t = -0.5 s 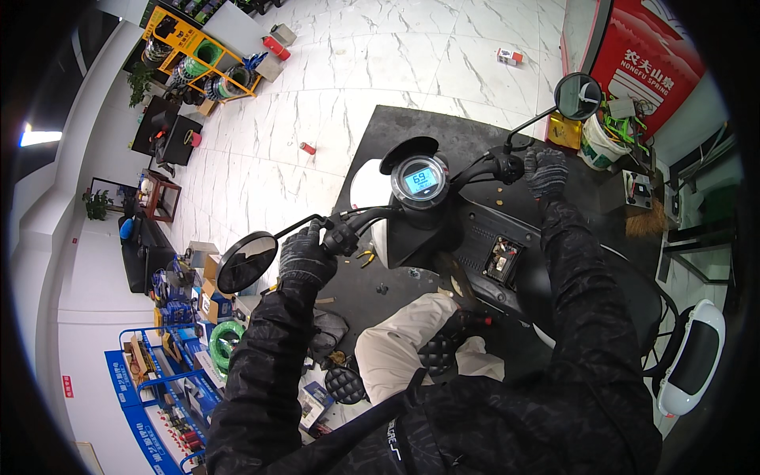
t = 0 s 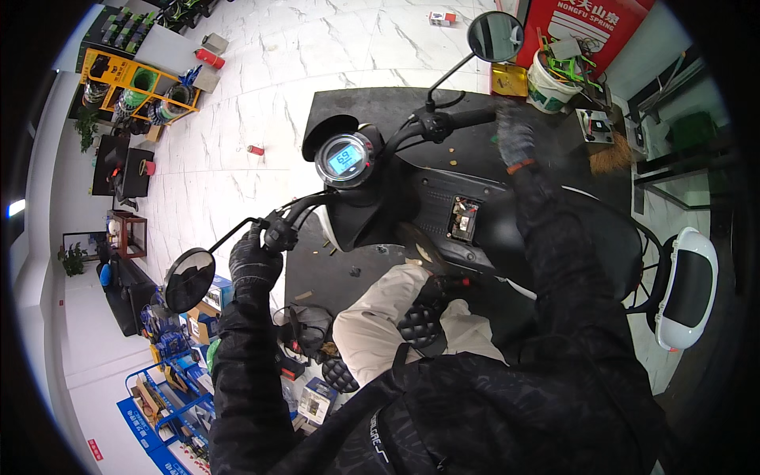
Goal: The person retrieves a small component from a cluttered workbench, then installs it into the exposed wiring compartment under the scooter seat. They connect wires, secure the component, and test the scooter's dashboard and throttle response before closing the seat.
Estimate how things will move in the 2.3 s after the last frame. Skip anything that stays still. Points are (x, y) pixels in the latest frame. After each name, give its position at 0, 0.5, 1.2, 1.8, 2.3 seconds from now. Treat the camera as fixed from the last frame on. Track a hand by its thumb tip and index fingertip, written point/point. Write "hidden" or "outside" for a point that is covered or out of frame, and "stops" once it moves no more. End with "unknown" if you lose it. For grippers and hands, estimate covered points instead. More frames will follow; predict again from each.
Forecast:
left hand: (273, 248)/(263, 226) (439, 267)/(439, 257) (471, 222)/(471, 215) stops
right hand: (493, 113)/(496, 96) (555, 216)/(562, 213) (562, 224)/(562, 225) stops

